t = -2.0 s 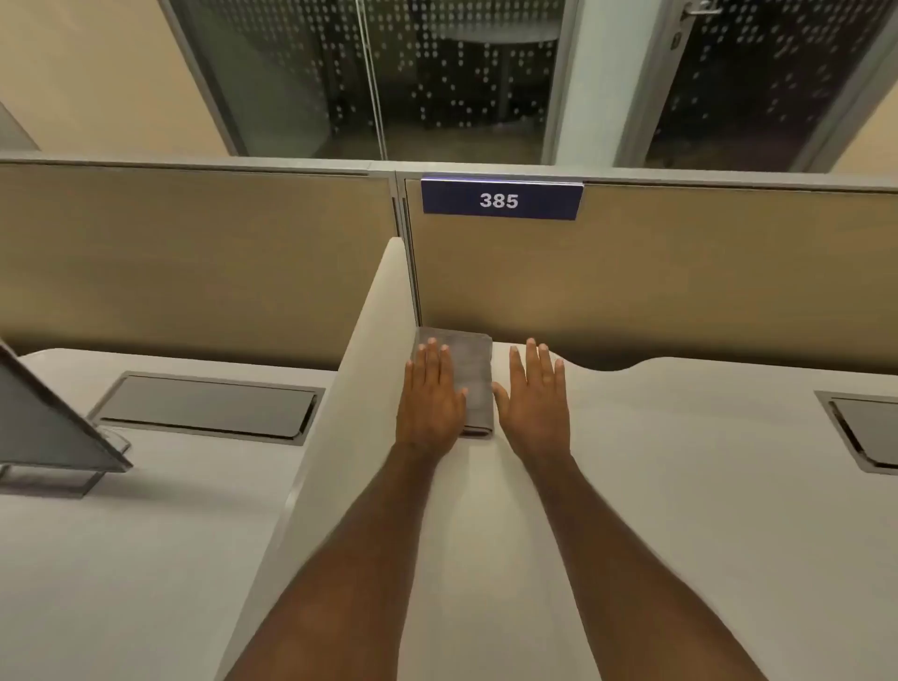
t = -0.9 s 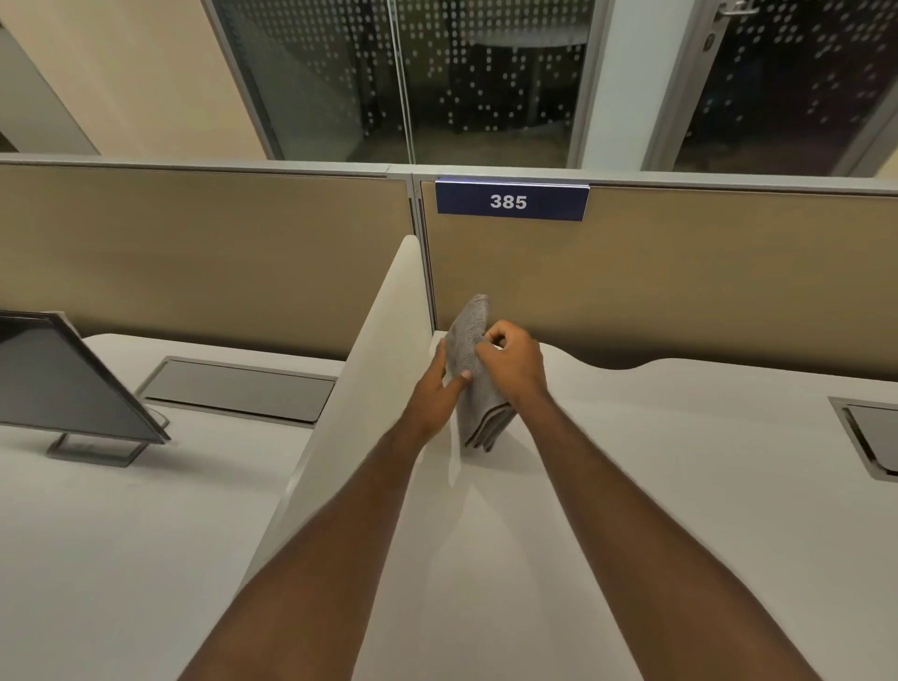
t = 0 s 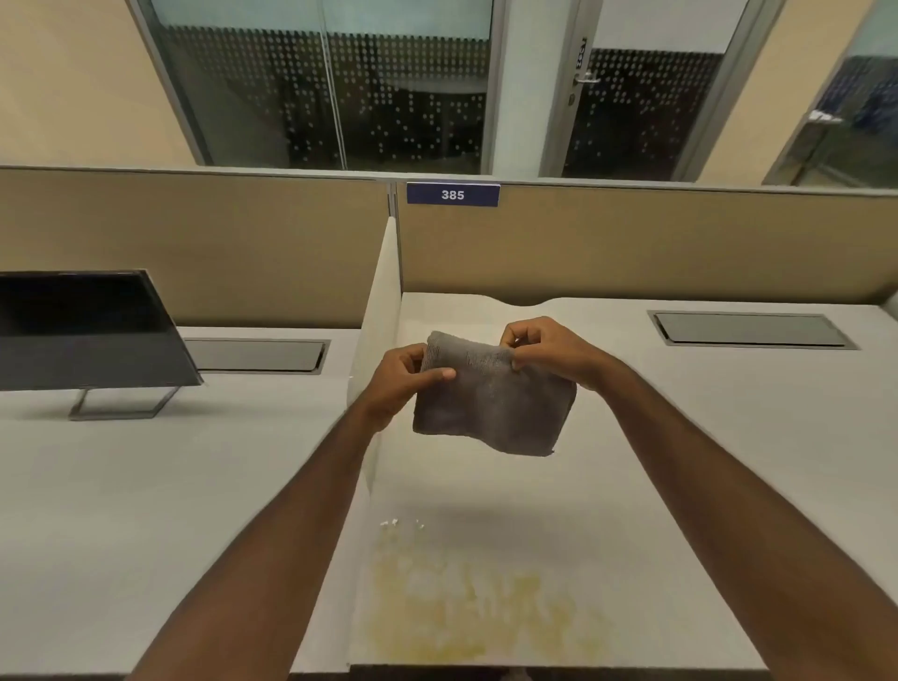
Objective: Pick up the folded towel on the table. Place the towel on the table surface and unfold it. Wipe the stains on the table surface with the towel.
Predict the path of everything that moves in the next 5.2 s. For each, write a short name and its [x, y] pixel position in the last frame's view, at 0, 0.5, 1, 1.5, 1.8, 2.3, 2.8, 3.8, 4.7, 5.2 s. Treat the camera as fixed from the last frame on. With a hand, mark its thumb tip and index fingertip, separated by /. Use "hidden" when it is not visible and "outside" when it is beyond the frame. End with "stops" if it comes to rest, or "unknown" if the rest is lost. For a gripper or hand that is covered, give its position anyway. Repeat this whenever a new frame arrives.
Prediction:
gray folded towel: [492, 396] [535, 459] [576, 574] [563, 591] [553, 584] [550, 581] [551, 582] [560, 556] [567, 606] [474, 535]
left hand: [452, 369]/[451, 359] [530, 420]/[518, 411] [541, 538]/[516, 555] [531, 566]/[508, 534] [598, 570]/[567, 517] [598, 574]/[561, 521] [600, 572]/[562, 520] [598, 565]/[597, 520] [610, 616]/[601, 572] [498, 526]/[493, 494]
right hand: [513, 363]/[506, 363] [568, 436]/[575, 453] [626, 566]/[615, 545] [655, 536]/[653, 531] [633, 558]/[639, 516] [631, 557]/[641, 513] [632, 556]/[640, 512] [631, 556]/[638, 514] [646, 549]/[643, 513] [650, 549]/[646, 513]

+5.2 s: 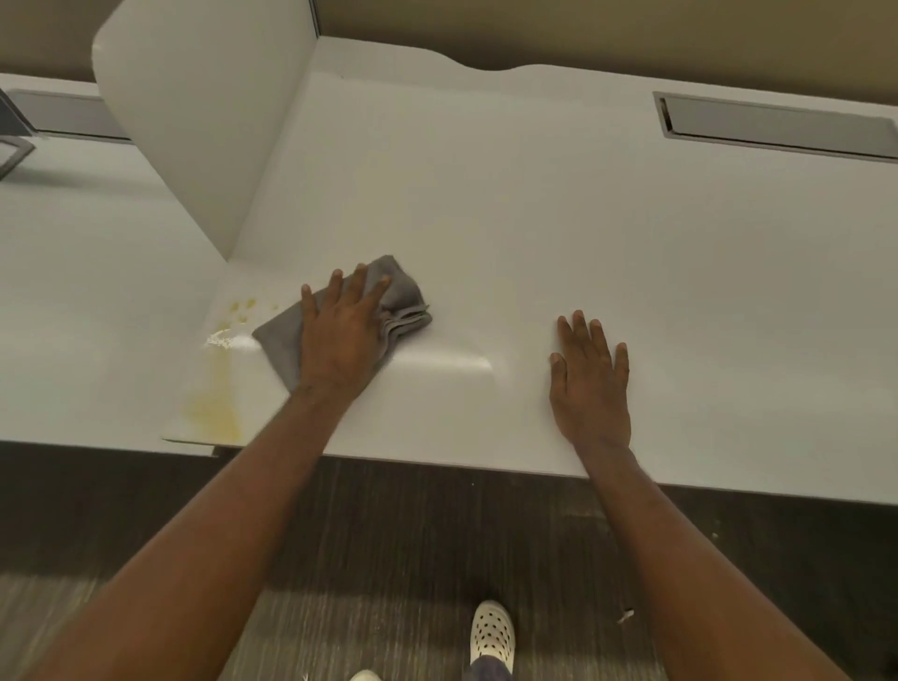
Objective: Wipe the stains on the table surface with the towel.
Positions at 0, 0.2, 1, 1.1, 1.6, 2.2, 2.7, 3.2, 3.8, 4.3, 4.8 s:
gray folded towel: [344, 323] [324, 392] [456, 391] [460, 429] [447, 339] [240, 390] [237, 326] [239, 369] [249, 317] [259, 341] [414, 324]
left hand: [376, 315]/[379, 281] [366, 392]/[376, 354] [504, 393]/[504, 356] [509, 437]/[512, 394] [489, 347]/[492, 302] [276, 374]/[270, 331] [269, 304]/[273, 269] [294, 360]/[284, 319] [296, 304]/[281, 270] [305, 324]/[301, 289] [458, 325]/[463, 296]

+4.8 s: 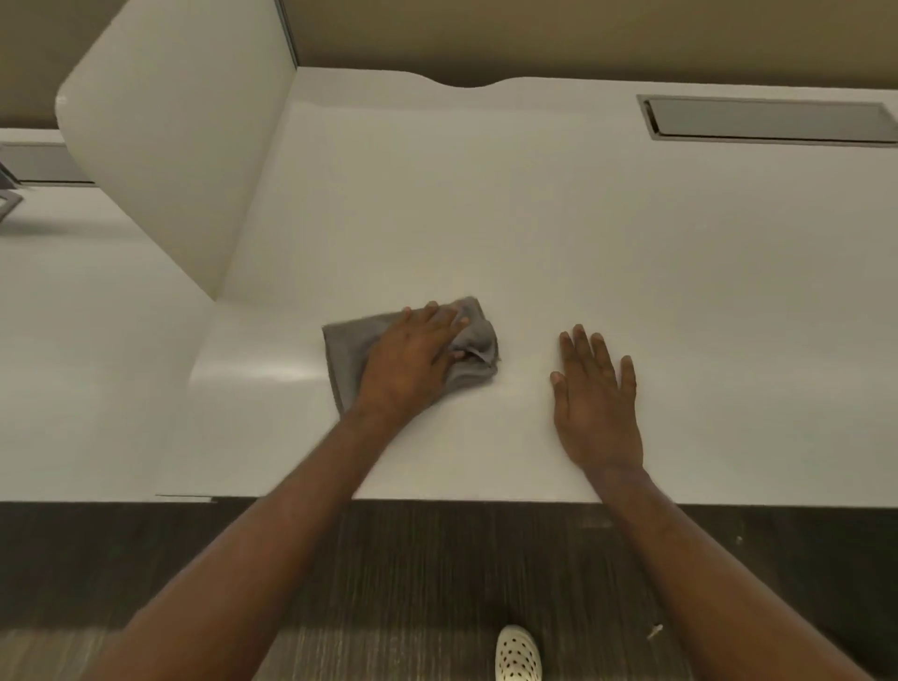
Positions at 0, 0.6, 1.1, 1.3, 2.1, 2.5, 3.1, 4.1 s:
gray folded towel: [410, 352] [280, 356] [401, 285] [466, 342] [407, 343] [292, 344] [367, 391] [214, 369]
left hand: [455, 351]/[458, 320] [314, 331]/[316, 302] [438, 271]/[439, 244] [509, 341]/[517, 313] [445, 331]/[453, 303] [327, 324]/[333, 291] [416, 385]/[419, 354] [248, 345]/[248, 315]
right hand: [562, 375]/[571, 335] [561, 376]/[571, 337] [565, 375]/[576, 336] [583, 372]/[592, 333] [557, 378]/[565, 345] stops

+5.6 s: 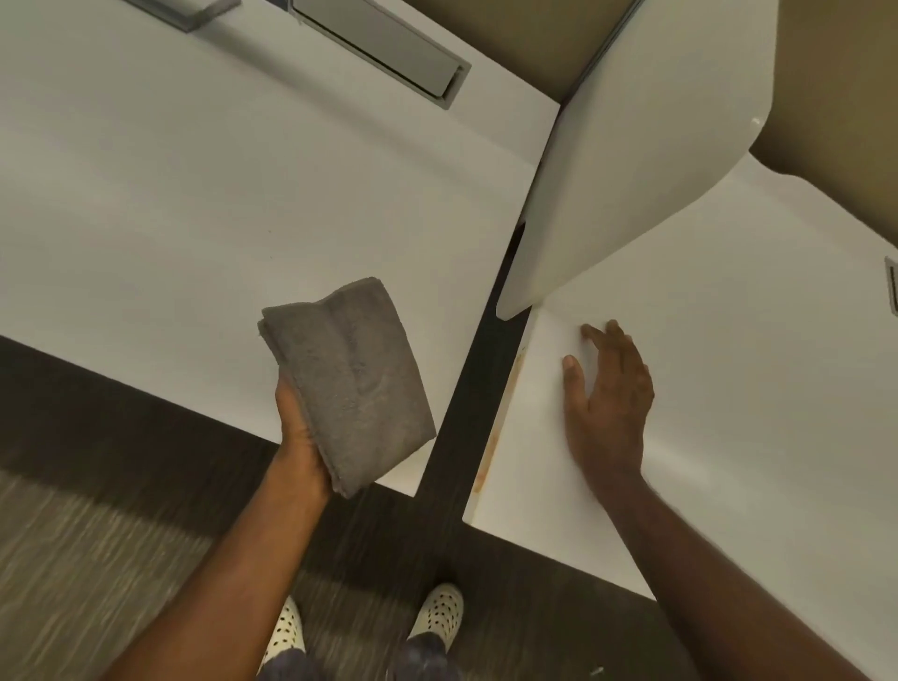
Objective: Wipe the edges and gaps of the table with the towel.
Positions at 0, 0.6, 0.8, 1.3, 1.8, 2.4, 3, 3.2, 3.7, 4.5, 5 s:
gray folded towel: [351, 382] [460, 390] [482, 379] [522, 365] [510, 476] [535, 375] [530, 453] [548, 396] [529, 468] [543, 398] [513, 502]
left hand: [310, 365]/[343, 386] [414, 310]/[463, 328] [473, 329]/[501, 345] [523, 302]/[516, 339] [510, 406]/[512, 451] [533, 311]/[532, 359] [549, 402]/[511, 351] [561, 349]/[540, 311] [542, 428]/[515, 374] [544, 362]/[523, 316] [517, 469]/[498, 410]

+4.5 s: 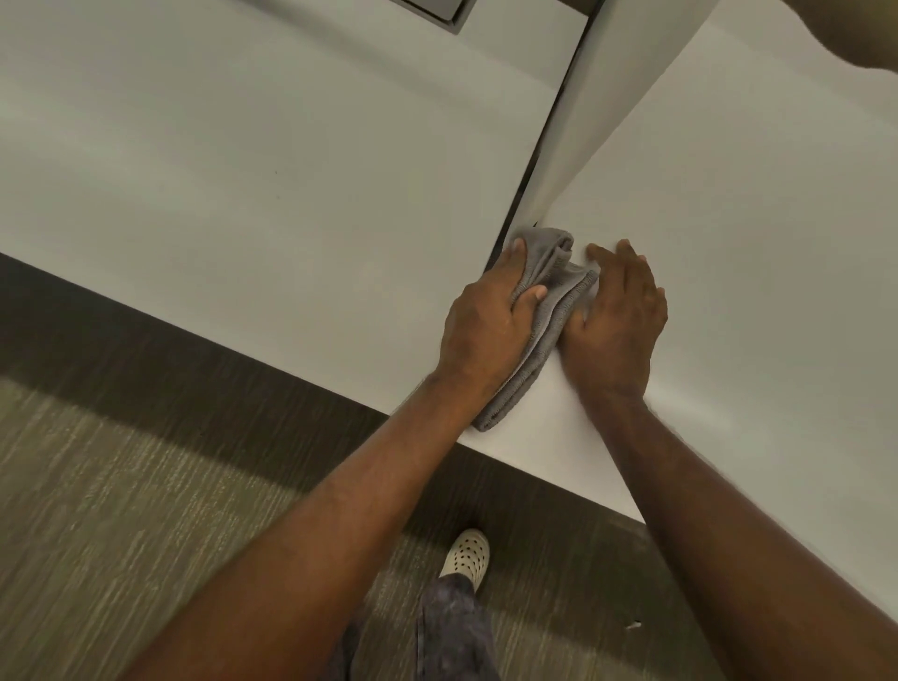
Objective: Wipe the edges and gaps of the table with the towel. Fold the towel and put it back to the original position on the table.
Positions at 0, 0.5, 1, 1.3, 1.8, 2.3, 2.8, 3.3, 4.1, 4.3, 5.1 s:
gray folded towel: [537, 320] [495, 417] [438, 512] [348, 549] [456, 587] [660, 658] outside outside outside outside [790, 617]
left hand: [536, 280]/[517, 234] [499, 384]/[481, 325] [432, 488]/[439, 433] [324, 481]/[362, 462] unknown
right hand: [578, 290]/[598, 252] [578, 281]/[600, 252] [578, 283]/[597, 254] [573, 286]/[594, 256] [615, 441]/[535, 464] [829, 565]/[831, 583] unknown

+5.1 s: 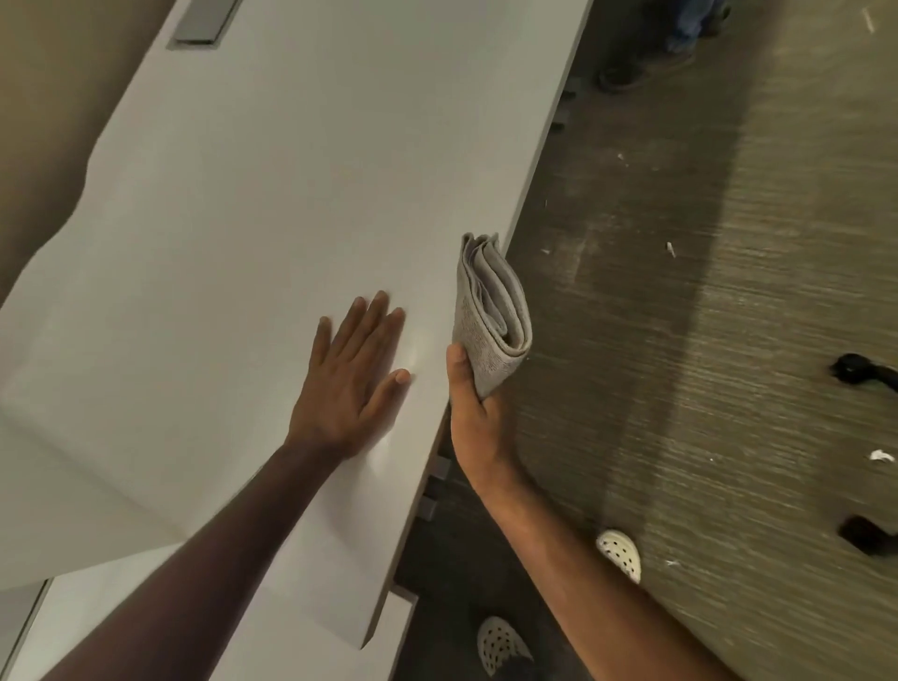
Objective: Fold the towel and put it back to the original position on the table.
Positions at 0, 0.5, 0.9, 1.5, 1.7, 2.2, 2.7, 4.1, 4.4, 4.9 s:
gray folded towel: [490, 313] [436, 327] [438, 319] [488, 213] [506, 177] [425, 417] [431, 392] [404, 481] [364, 568] [475, 254]
left hand: [403, 367]/[396, 308] [398, 366]/[393, 309] [392, 365]/[394, 308] [395, 364]/[393, 309] [393, 363]/[394, 310] [386, 366]/[393, 315] [384, 360]/[392, 313] [378, 367]/[387, 319] stops
right hand: [449, 340]/[473, 306] [451, 333]/[449, 291] [369, 369]/[473, 291] [468, 233]/[517, 195] [487, 203]/[527, 175] [404, 454]/[465, 401] [406, 429]/[455, 381] [375, 530]/[429, 471] [354, 600]/[401, 540] [460, 280]/[516, 243]

